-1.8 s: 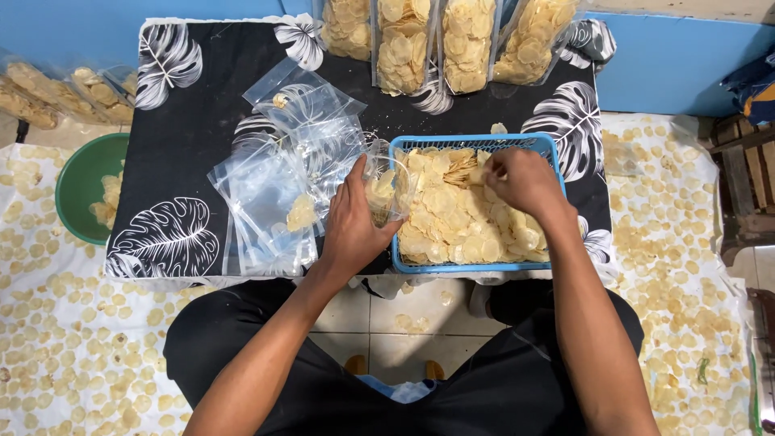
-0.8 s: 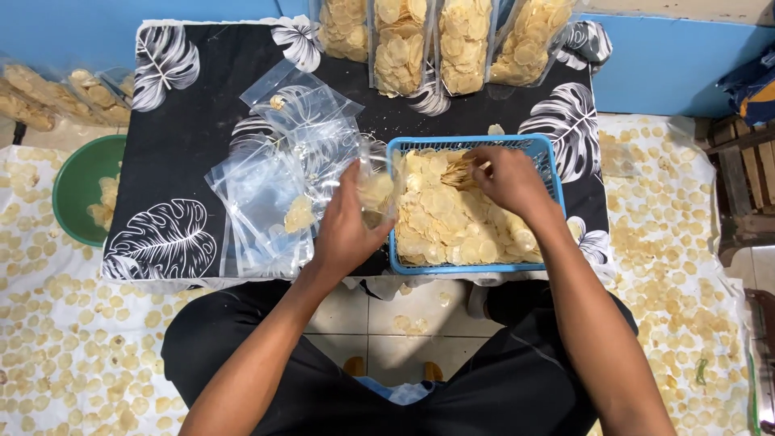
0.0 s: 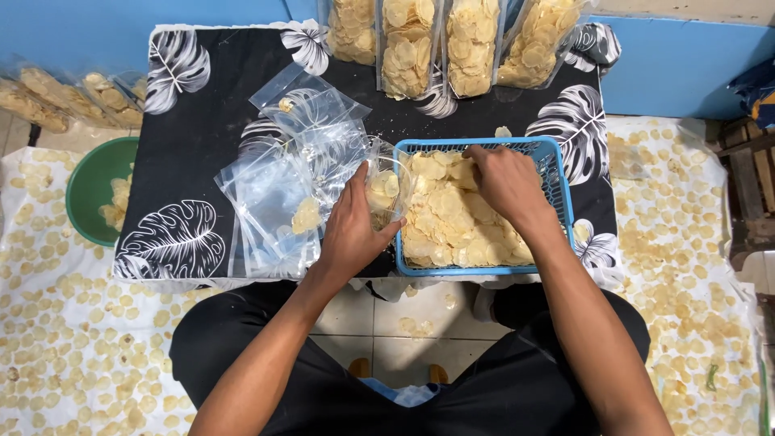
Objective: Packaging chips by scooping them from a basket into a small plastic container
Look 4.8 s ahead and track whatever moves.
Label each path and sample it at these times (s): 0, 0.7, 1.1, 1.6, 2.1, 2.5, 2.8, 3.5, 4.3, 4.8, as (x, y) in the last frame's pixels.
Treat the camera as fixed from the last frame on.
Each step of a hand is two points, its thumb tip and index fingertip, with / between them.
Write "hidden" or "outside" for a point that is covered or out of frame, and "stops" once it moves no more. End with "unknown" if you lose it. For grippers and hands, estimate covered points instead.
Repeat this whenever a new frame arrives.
round pale chip: hidden (465, 182) (456, 157) (395, 189) hidden hidden hidden hidden hidden hidden
round pale chip: hidden hidden hidden hidden hidden hidden (467, 186) (418, 168) hidden hidden
left hand: (398, 223)/(365, 164) (394, 229)/(367, 182) (381, 231)/(366, 182) (382, 232)/(370, 180) (380, 221)/(360, 181) (376, 229)/(370, 184) (376, 232)/(368, 184) (372, 233)/(369, 185) (373, 235)/(371, 186) (374, 208)/(357, 174)
right hand: (480, 170)/(475, 164) (481, 178)/(476, 175) (463, 156)/(466, 144) (408, 188)/(412, 180) (479, 149)/(476, 146) (467, 210)/(459, 193) (465, 198)/(470, 192) (430, 175)/(435, 166) (422, 170)/(422, 159) (491, 164)/(495, 151)

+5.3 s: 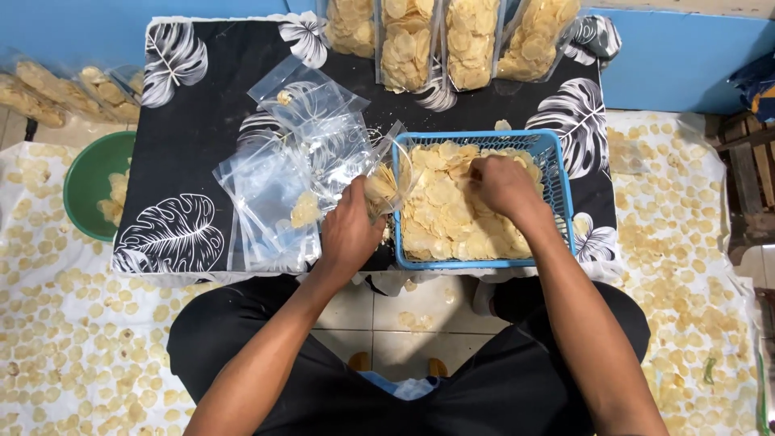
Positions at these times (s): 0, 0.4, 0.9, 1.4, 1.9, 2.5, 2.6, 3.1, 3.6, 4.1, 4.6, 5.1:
round pale chip: hidden hidden (450, 156) (386, 182) hidden hidden hidden hidden hidden hidden hidden hidden
round pale chip: hidden hidden hidden hidden hidden hidden hidden hidden (469, 134) (404, 166) hidden hidden
left hand: (381, 218)/(365, 183) (377, 221)/(365, 185) (379, 222)/(366, 185) (382, 220)/(365, 183) (378, 208)/(358, 183) (380, 220)/(362, 192) (380, 221)/(362, 193) (379, 220)/(363, 193) (379, 222)/(365, 192) (383, 222)/(364, 189) (385, 223)/(363, 183) (373, 204)/(363, 173)
right hand: (474, 189)/(475, 178) (456, 197)/(454, 182) (452, 157)/(473, 133) (442, 149)/(429, 160) (478, 182)/(474, 174) (481, 203)/(475, 191) (483, 200)/(476, 184) (484, 195)/(489, 181) (461, 148)/(457, 135) (411, 177)/(404, 169) (413, 199)/(416, 212) (432, 193)/(434, 213)

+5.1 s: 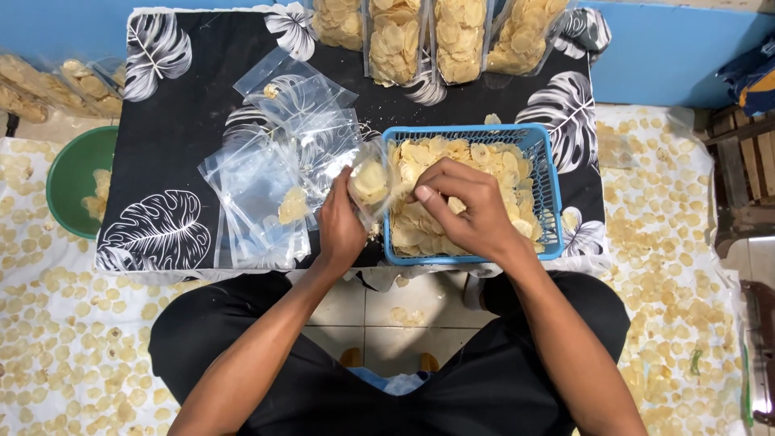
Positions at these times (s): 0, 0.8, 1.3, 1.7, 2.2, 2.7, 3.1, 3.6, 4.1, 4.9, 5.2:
clear plastic pouch of chips: (372, 182) (380, 186) (385, 185) (380, 181) (391, 194) (389, 205) (384, 205) (387, 210) (380, 190) (367, 181) (366, 177)
left hand: (361, 200)/(351, 168) (367, 196)/(358, 172) (364, 209)/(360, 175) (375, 221)/(348, 168) (366, 217)/(359, 144) (353, 206)/(368, 155) (345, 200)/(359, 145) (373, 225)/(381, 157) (392, 236)/(385, 152) (369, 208)/(358, 150) (366, 203)/(352, 139)
right hand: (418, 188)/(421, 208) (396, 224)/(389, 224) (387, 223)/(389, 225) (399, 213)/(401, 178) (430, 203)/(417, 181) (410, 226)/(369, 222) (401, 222)/(382, 209) (400, 227)/(383, 225) (393, 218)/(374, 193) (461, 180)/(446, 144) (455, 168)/(447, 146)

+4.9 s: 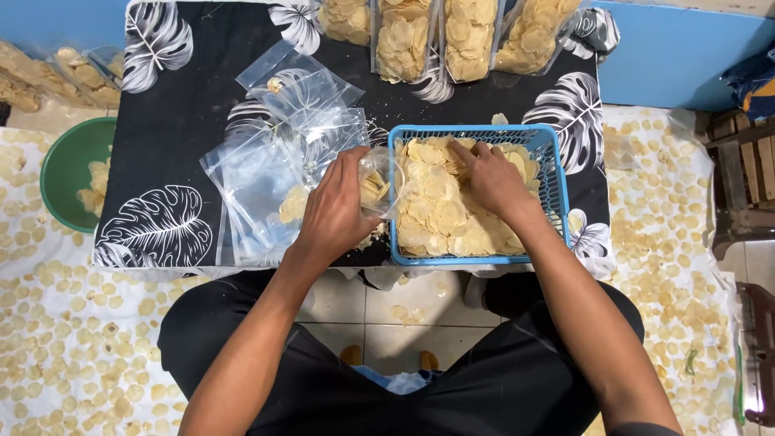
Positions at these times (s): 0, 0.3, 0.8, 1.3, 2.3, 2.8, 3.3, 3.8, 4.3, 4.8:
left hand: (377, 210)/(368, 151) (375, 205)/(362, 140) (390, 213)/(356, 135) (379, 209)/(355, 143) (373, 213)/(368, 144) (384, 213)/(374, 144) (389, 216)/(373, 145) stops
right hand: (468, 182)/(454, 144) (462, 169)/(454, 146) (467, 160)/(464, 158) (473, 193)/(464, 175) (477, 188)/(466, 177) (451, 159)/(454, 129) (473, 146)/(471, 131) (465, 179)/(456, 173) (439, 163)/(451, 140) (473, 153)/(471, 138)

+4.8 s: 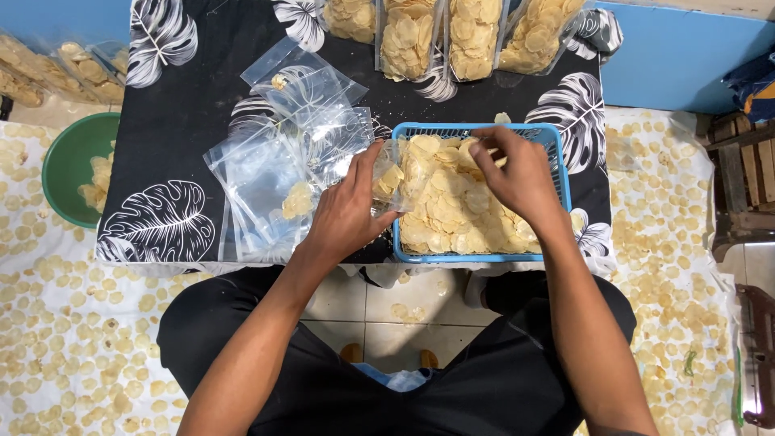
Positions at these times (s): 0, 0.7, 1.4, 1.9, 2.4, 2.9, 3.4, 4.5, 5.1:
round pale chip: hidden (466, 177) (474, 144) hidden hidden hidden hidden hidden hidden
round pale chip: hidden hidden hidden hidden hidden (460, 166) (424, 172) hidden hidden
left hand: (395, 212)/(379, 141) (394, 213)/(379, 143) (396, 210)/(380, 140) (394, 211)/(381, 142) (397, 211)/(382, 140) (394, 210)/(380, 140) (396, 207)/(382, 139) (383, 195)/(361, 138) (388, 200)/(365, 140)
right hand: (477, 150)/(476, 135) (473, 186)/(471, 176) (478, 150)/(480, 139) (435, 162)/(433, 139) (441, 193)/(439, 175) (465, 173)/(452, 161) (427, 188)/(425, 131) (462, 210)/(453, 197) (465, 172)/(458, 161)

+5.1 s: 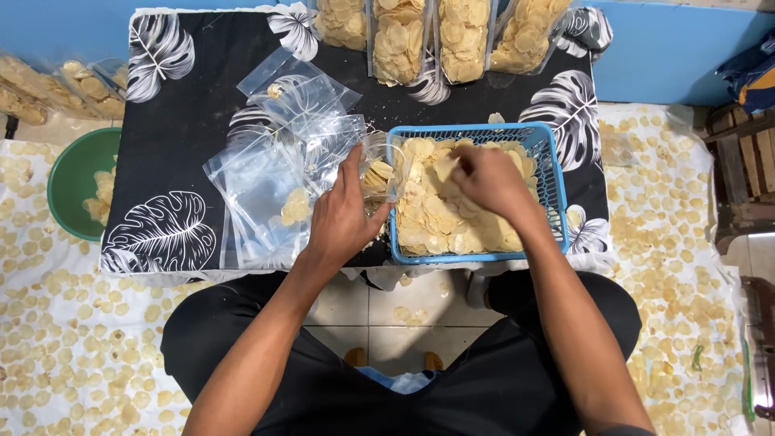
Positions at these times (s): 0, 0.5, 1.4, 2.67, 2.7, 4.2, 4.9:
round pale chip: (448, 167) (407, 160) hidden hidden hidden hidden hidden
left hand: (383, 202)/(358, 144) (398, 206)/(366, 145) (399, 204)/(361, 145) (391, 203)/(361, 146) (391, 203)/(361, 146) (396, 206)/(363, 145) (389, 204)/(360, 146)
right hand: (459, 173)/(452, 162) (422, 162)/(412, 141) (439, 147)/(430, 125) (463, 180)/(464, 174) (460, 180)/(462, 175) (423, 162)/(414, 151) (449, 204)/(449, 190)

